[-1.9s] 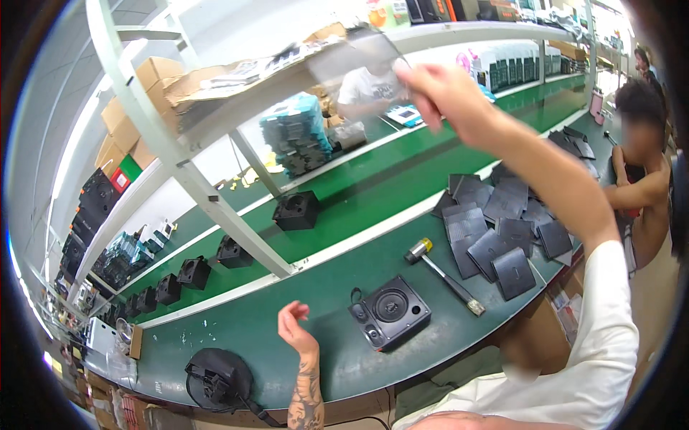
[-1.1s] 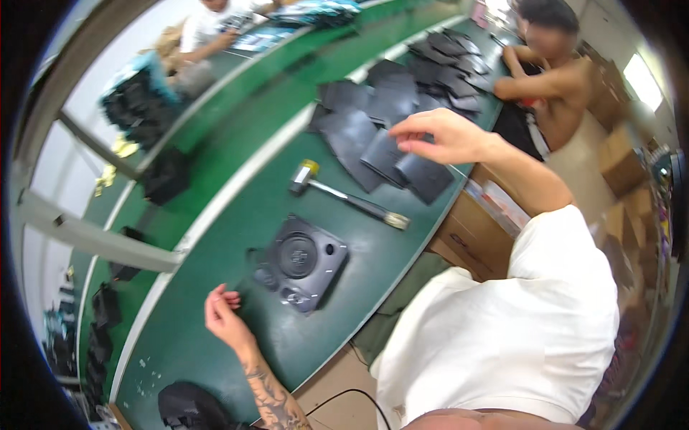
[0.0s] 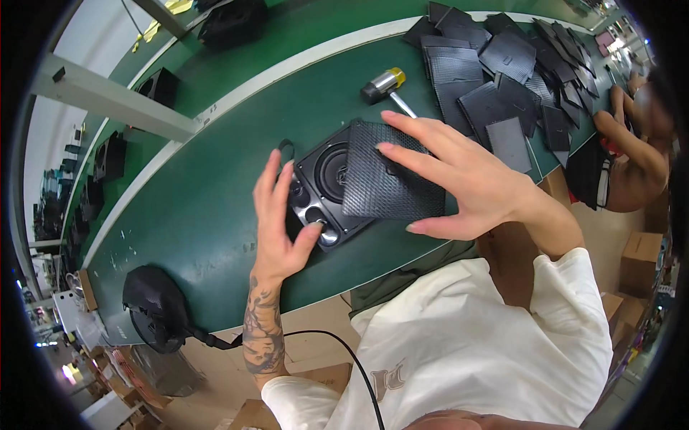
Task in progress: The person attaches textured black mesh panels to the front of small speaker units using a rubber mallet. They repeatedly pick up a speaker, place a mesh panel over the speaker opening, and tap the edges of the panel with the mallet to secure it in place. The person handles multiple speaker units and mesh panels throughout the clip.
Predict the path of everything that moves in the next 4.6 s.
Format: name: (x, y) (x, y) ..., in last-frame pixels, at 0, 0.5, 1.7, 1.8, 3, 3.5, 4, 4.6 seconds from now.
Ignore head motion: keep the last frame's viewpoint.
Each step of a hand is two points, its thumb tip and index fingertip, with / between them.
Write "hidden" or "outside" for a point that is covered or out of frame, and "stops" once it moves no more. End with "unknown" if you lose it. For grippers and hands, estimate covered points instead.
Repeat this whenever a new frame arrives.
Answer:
small black speaker: (332, 188) (363, 193) (368, 192) (370, 193) (358, 178) (348, 160) (356, 137) (354, 135)
black mesh panel: (394, 172) (376, 177) (360, 180) (362, 180) (354, 166) (351, 169) (373, 168) (364, 168)
left hand: (319, 220)/(289, 165) (340, 233)/(309, 172) (318, 154)/(329, 128) (322, 155)/(330, 128) (312, 163)/(304, 139) (320, 192)/(263, 154) (325, 172)/(279, 124) (340, 176)/(308, 133)
right hand: (419, 221)/(387, 147) (393, 224)/(368, 163) (399, 219)/(350, 180) (399, 221)/(351, 181) (391, 229)/(354, 192) (382, 182)/(370, 122) (383, 154)/(404, 98) (376, 160)/(402, 93)

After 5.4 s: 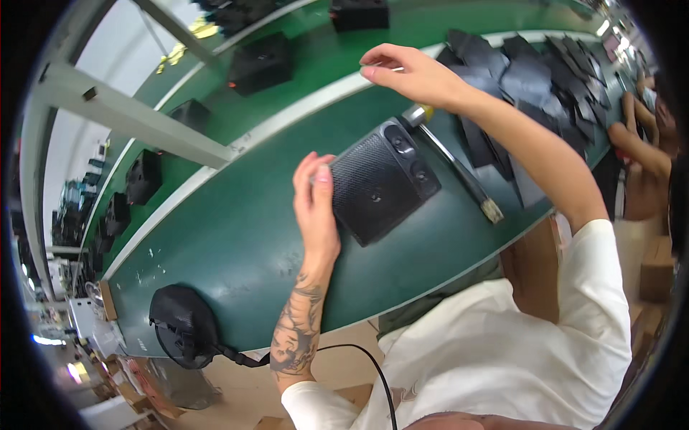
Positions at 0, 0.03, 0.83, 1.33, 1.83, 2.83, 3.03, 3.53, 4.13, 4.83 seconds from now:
small black speaker: (381, 183) (381, 179) (403, 181) (388, 197) (392, 173) (395, 184) (394, 184) (395, 181) (397, 172) (391, 173)
black mesh panel: (371, 191) (371, 187) (394, 184) (385, 200) (384, 176) (391, 182) (390, 187) (392, 179) (391, 175) (386, 178)
rubber mallet with yellow tip: (452, 160) (452, 160) (452, 160) (452, 160) (461, 155) (416, 169) (407, 181) (408, 177) (439, 226) (494, 203)
small black speaker: (261, 62) (261, 62) (278, 134) (234, 229) stops
left hand: (314, 168)/(321, 157) (317, 168)/(325, 156) (349, 176)/(352, 163) (330, 176)/(328, 166) (370, 192)/(320, 161) (371, 189)/(337, 161) (372, 192)/(339, 160) (348, 186)/(334, 159) (343, 179)/(342, 160) (336, 180)/(331, 160)
right hand: (362, 77)/(361, 68) (349, 73)/(352, 60) (302, 141)/(251, 112) (265, 195)/(252, 161) (447, 137)/(432, 117) (397, 159)/(372, 149) (387, 171)/(363, 160) (408, 181)/(386, 168) (442, 226)/(413, 208) (489, 204)/(469, 176)

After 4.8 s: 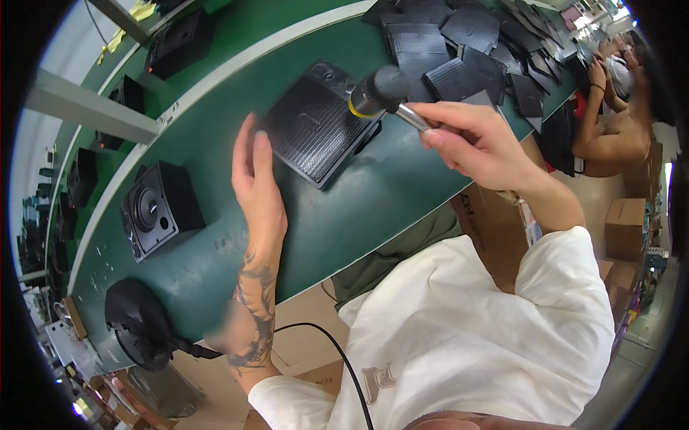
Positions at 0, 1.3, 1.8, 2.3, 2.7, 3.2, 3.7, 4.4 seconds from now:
small black speaker: (320, 125) (315, 128) outside outside stops
rubber mallet with yellow tip: (436, 134) (438, 158) (418, 159) stops
small black speaker: (180, 43) (180, 43) (180, 43) (180, 43) outside (262, 208) (289, 235) (289, 235)
black mesh panel: (479, 103) (479, 103) (479, 103) (479, 103) (479, 103) (479, 103) (527, 93) (264, 235)
left hand: (258, 136)/(254, 118) (319, 175)/(306, 128) outside outside (245, 4)/outside (276, 240)/(256, 170) (256, 265)/(230, 209) (234, 241)/(194, 196)
right hand: (431, 137)/(402, 108) (429, 164)/(419, 138) (396, 186)/(375, 166) (385, 239)/(365, 221) (377, 225)/(362, 211) (474, 139)/(500, 88) (496, 121)/(537, 65) (336, 266)/(253, 214)

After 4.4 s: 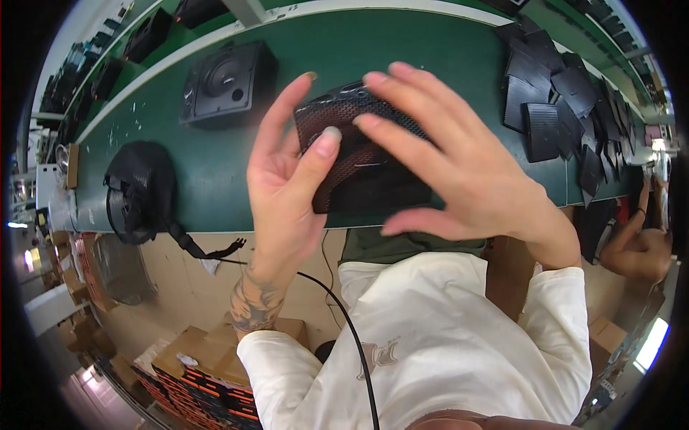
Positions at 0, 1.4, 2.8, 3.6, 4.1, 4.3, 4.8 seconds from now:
small black speaker: (371, 177) (363, 144) (340, 128) (356, 114) (368, 117) stops
black mesh panel: (361, 145) (363, 152) (349, 134) (357, 144) (382, 149) stops
left hand: (329, 135)/(300, 78) (292, 119)/(302, 95) (292, 129)/(275, 115) (353, 179)/(273, 122) (343, 145)/(278, 102) (343, 148)/(280, 102) (354, 157)/(285, 79)
right hand: (403, 212)/(373, 116) (400, 196)/(354, 155) (380, 196)/(344, 184) (407, 164)/(419, 96) (405, 136)/(420, 87) (402, 138)/(426, 82) (393, 146)/(412, 89)

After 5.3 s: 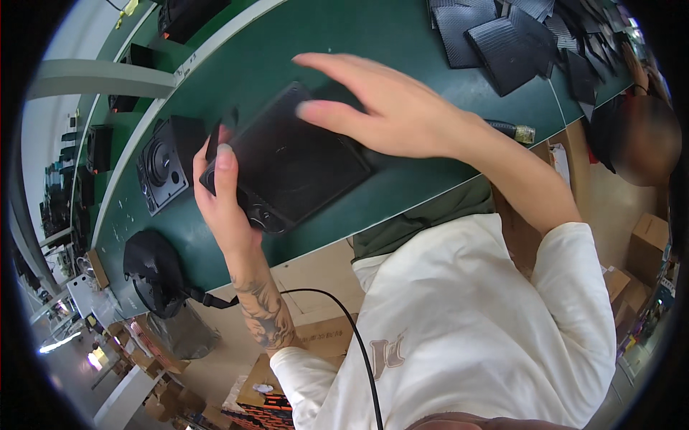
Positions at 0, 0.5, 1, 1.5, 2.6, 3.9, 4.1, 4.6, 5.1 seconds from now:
rubber mallet with yellow tip: (490, 127) (411, 73) (370, 50) (423, 128) (371, 165) (424, 90) (451, 117) (447, 133) (461, 135)
small black speaker: (286, 161) (284, 147) (289, 148) (289, 142) (293, 140) (284, 143) (284, 144) (285, 147) (363, 64)
black mesh panel: (296, 154) (292, 137) (298, 137) (297, 131) (299, 120) (293, 131) (291, 132) hidden hidden
left hand: (223, 148)/(225, 131) (228, 135)/(222, 124) (233, 127)/(225, 117) (231, 128)/(222, 116) (235, 123)/(227, 112) (207, 150)/(203, 132) (204, 188)/(178, 171) (293, 184)/(245, 84) (249, 121)/(254, 39)
right hand: (326, 117)/(314, 75) (415, 88)/(391, 63) (369, 69)/(353, 56) (422, 136)/(383, 107) (382, 172)/(319, 156) (426, 100)/(395, 71) (451, 129)/(432, 99) (453, 175)/(437, 129) (400, 54)/outside

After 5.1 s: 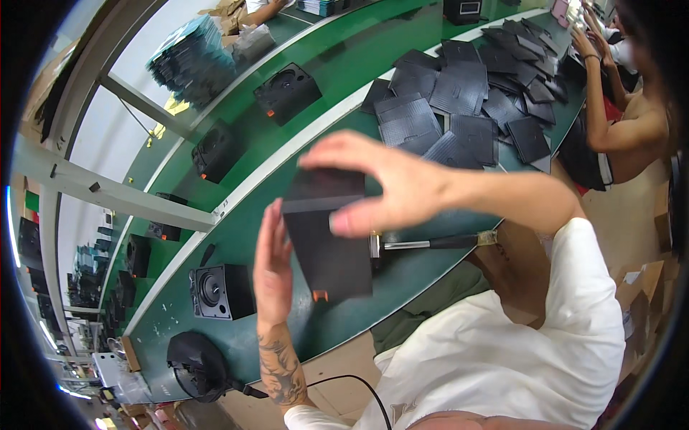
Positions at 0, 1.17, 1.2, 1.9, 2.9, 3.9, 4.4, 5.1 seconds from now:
small black speaker: (329, 234) (374, 41) stops
small black speaker: (286, 92) (304, 85) (291, 94) (307, 276) (289, 285) (279, 289) (276, 290) (281, 263)
black mesh panel: (450, 156) (450, 156) (450, 156) hidden (308, 269) (307, 266) (305, 267) (298, 245)
left hand: (276, 272)/(268, 210) (288, 250)/(293, 243) (286, 250)/(291, 244) (262, 265)/(265, 244) (261, 269)/(271, 243) (264, 268)/(277, 243) (277, 263)/(275, 244) (279, 260)/(260, 250)
right hand: (343, 230)/(312, 160) (285, 97)/(291, 58) (283, 101)/(285, 61) (391, 191)/(385, 142) (354, 287)/(302, 277) (346, 273)/(302, 274) (342, 278)/(303, 278) (350, 276)/(323, 281)

